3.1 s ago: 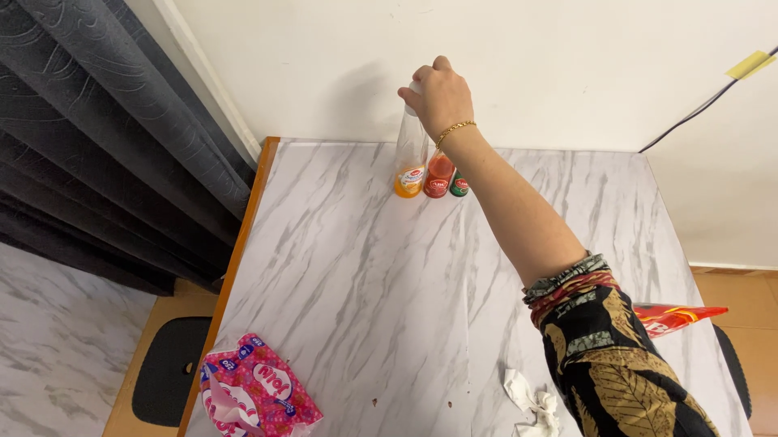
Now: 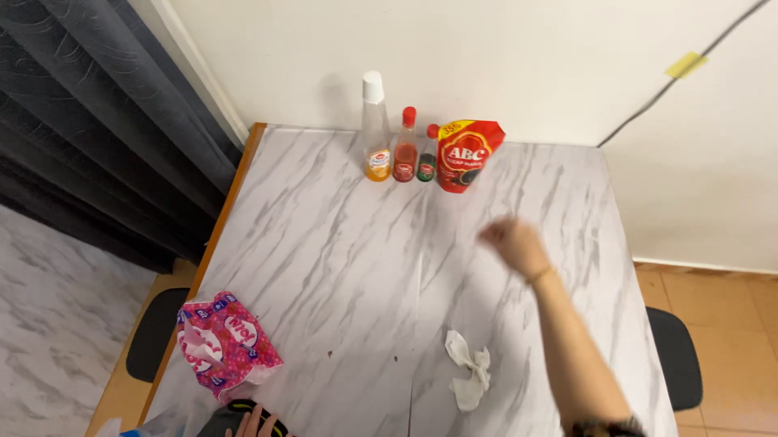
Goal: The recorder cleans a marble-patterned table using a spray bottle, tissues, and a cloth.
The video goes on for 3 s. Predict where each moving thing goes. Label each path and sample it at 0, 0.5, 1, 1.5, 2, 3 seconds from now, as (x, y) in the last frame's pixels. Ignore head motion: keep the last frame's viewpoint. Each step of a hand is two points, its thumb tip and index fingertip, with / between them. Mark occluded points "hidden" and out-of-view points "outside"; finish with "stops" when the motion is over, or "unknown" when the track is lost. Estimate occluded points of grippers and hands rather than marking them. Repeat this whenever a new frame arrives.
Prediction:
crumpled white tissue: (469, 370) (452, 366) (538, 333) (478, 340) (547, 366) (468, 304)
left hand: (290, 425)/(274, 410) (279, 413)/(264, 394) (272, 420)/(256, 401) (276, 425)/(261, 406) (277, 424)/(263, 403) (270, 420)/(255, 402)
right hand: (479, 234)/(486, 235) (457, 344)/(457, 336) (575, 334)/(561, 320) (498, 342)/(491, 330) (553, 372)/(557, 357) (480, 317)/(481, 300)

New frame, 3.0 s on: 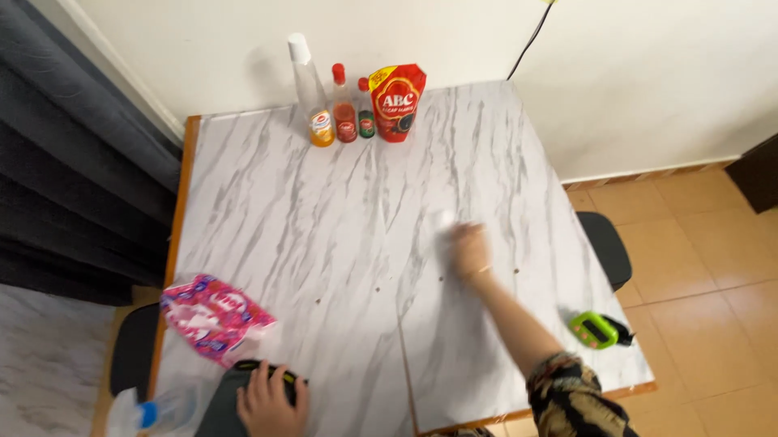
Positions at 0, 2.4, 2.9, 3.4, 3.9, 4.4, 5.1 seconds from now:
crumpled white tissue: (446, 228) (510, 102) (461, 120) (403, 141) (393, 240) (338, 360) (329, 352)
folded dark grey cloth: (241, 401) (241, 401) (241, 401) (241, 401) (241, 401) (278, 405) (307, 400)
right hand: (459, 245)/(457, 231) (513, 113)/(518, 114) (438, 121)/(432, 113) (414, 156)/(409, 146) (418, 243)/(402, 234) (359, 367)/(346, 351) (354, 353)/(338, 344)

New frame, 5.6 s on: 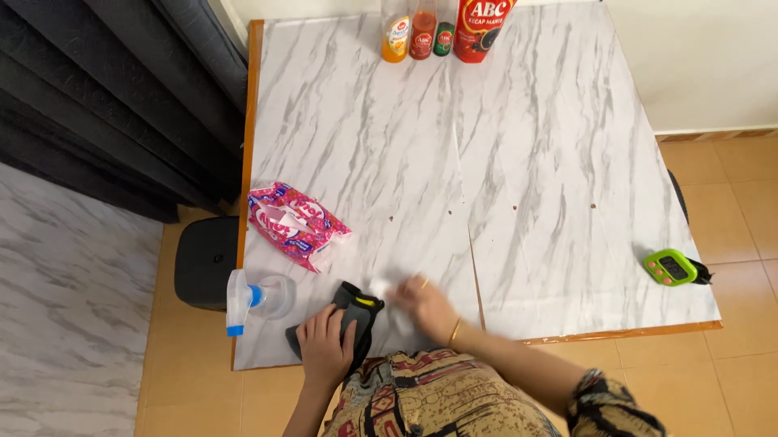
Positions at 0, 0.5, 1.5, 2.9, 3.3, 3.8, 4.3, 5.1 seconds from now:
crumpled white tissue: (383, 291) (430, 254) (430, 254) (430, 254) (430, 254) (410, 244) (339, 248) (316, 243)
pink tissue pack: (295, 226) (295, 226) (359, 35) (351, 33) (349, 46) stops
clear spray bottle with blue nozzle: (263, 296) (263, 296) (263, 296) (263, 296) (263, 296) (263, 296) (254, 283) (250, 288)
left hand: (352, 322)/(341, 310) (362, 326)/(343, 305) (367, 300)/(356, 297) (374, 313)/(364, 308) (370, 309)/(358, 300) (343, 310)/(333, 300) (276, 294)/(233, 290) (272, 299)/(259, 283)
right hand: (405, 292)/(386, 284) (345, 266)/(349, 245) (363, 61)/(367, 59) (366, 39)/(369, 43) (396, 212)/(397, 207) (425, 266)/(417, 249) (376, 253)/(355, 240) (345, 248)/(335, 242)

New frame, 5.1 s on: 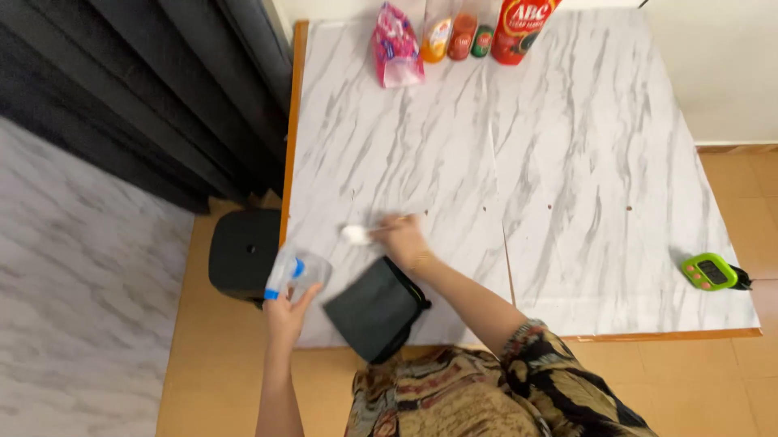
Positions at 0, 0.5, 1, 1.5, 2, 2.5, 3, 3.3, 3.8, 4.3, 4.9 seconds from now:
crumpled white tissue: (356, 234) (313, 200) (430, 151) (415, 229) (609, 205) (530, 157) (512, 213) (519, 223) (522, 228) (533, 207) (573, 216)
clear spray bottle with blue nozzle: (301, 271) (302, 267) (301, 266) (296, 255) (310, 255) stops
left hand: (319, 283)/(305, 269) (316, 287)/(306, 287) (312, 289)/(300, 293) (307, 279)/(298, 274) (323, 299)/(302, 306) (382, 278)/(366, 273) stops
right hand: (384, 241)/(374, 235) (338, 216)/(336, 214) (432, 176)/(426, 163) (426, 256)/(419, 234) (596, 226)/(599, 216) (534, 187)/(527, 165) (524, 228)/(506, 219) (535, 247)/(511, 229) (529, 231)/(523, 227) (531, 205)/(526, 197) (561, 219)/(556, 213)

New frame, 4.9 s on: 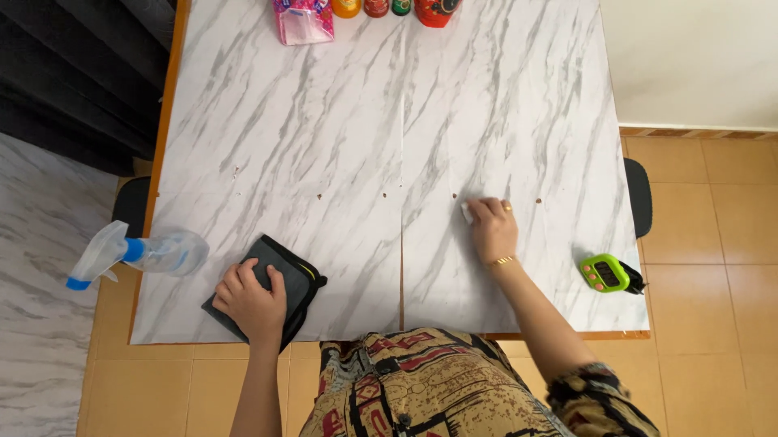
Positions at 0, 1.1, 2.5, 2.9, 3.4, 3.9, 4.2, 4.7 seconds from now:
crumpled white tissue: (468, 212) hidden (441, 238) (562, 282) (556, 303) stops
folded dark grey cloth: (265, 291) (265, 291) (265, 291) (265, 291) (265, 291) (285, 282) stops
clear spray bottle with blue nozzle: (151, 251) (151, 251) (151, 251) (151, 251) (151, 251) (151, 251) (169, 234) (230, 169)
left hand: (269, 268)/(253, 262) (271, 261)/(254, 256) (269, 261)/(254, 254) (270, 263)/(254, 257) (287, 274)/(258, 260) (303, 285)/(284, 255) (302, 290)/(288, 255) (293, 289)/(290, 257)
right hand: (469, 210)/(465, 204) (438, 246)/(437, 208) (440, 239)/(445, 230) (558, 277)/(556, 272) (548, 289)/(573, 282) (203, 246)/(191, 209) (162, 258)/(148, 234) (239, 151)/(237, 135)

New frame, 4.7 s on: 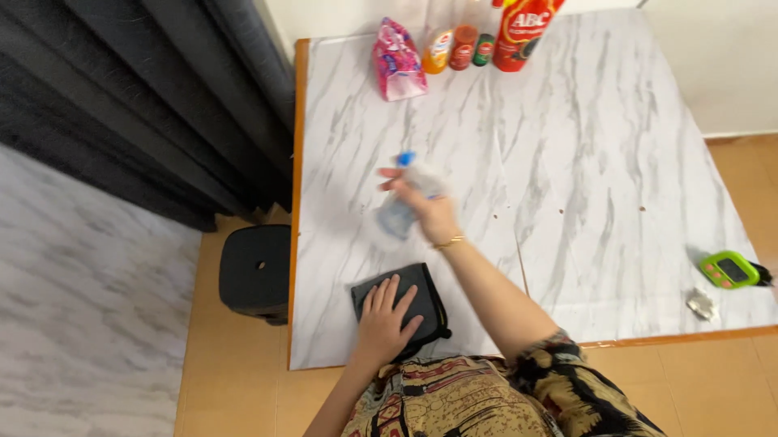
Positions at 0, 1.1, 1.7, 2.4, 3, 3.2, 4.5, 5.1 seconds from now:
folded dark grey cloth: (399, 311) (399, 289) (405, 287) stops
clear spray bottle with blue nozzle: (407, 200) (612, 240) (669, 157) (671, 188) (669, 182) (642, 232) (535, 275) (534, 289)
left hand: (420, 316)/(412, 285) (419, 298)/(411, 270) (422, 293)/(411, 265) (422, 287)/(408, 261) (422, 285)/(407, 261) (420, 284)/(405, 259) (423, 311)/(413, 282) (425, 310)/(415, 282)
right hand: (398, 186)/(391, 174) (609, 187)/(608, 189) (658, 101)/(658, 114) (647, 135)/(644, 140) (652, 131)/(648, 138) (600, 182)/(595, 181) (512, 272)/(531, 253) (500, 252)/(498, 241)

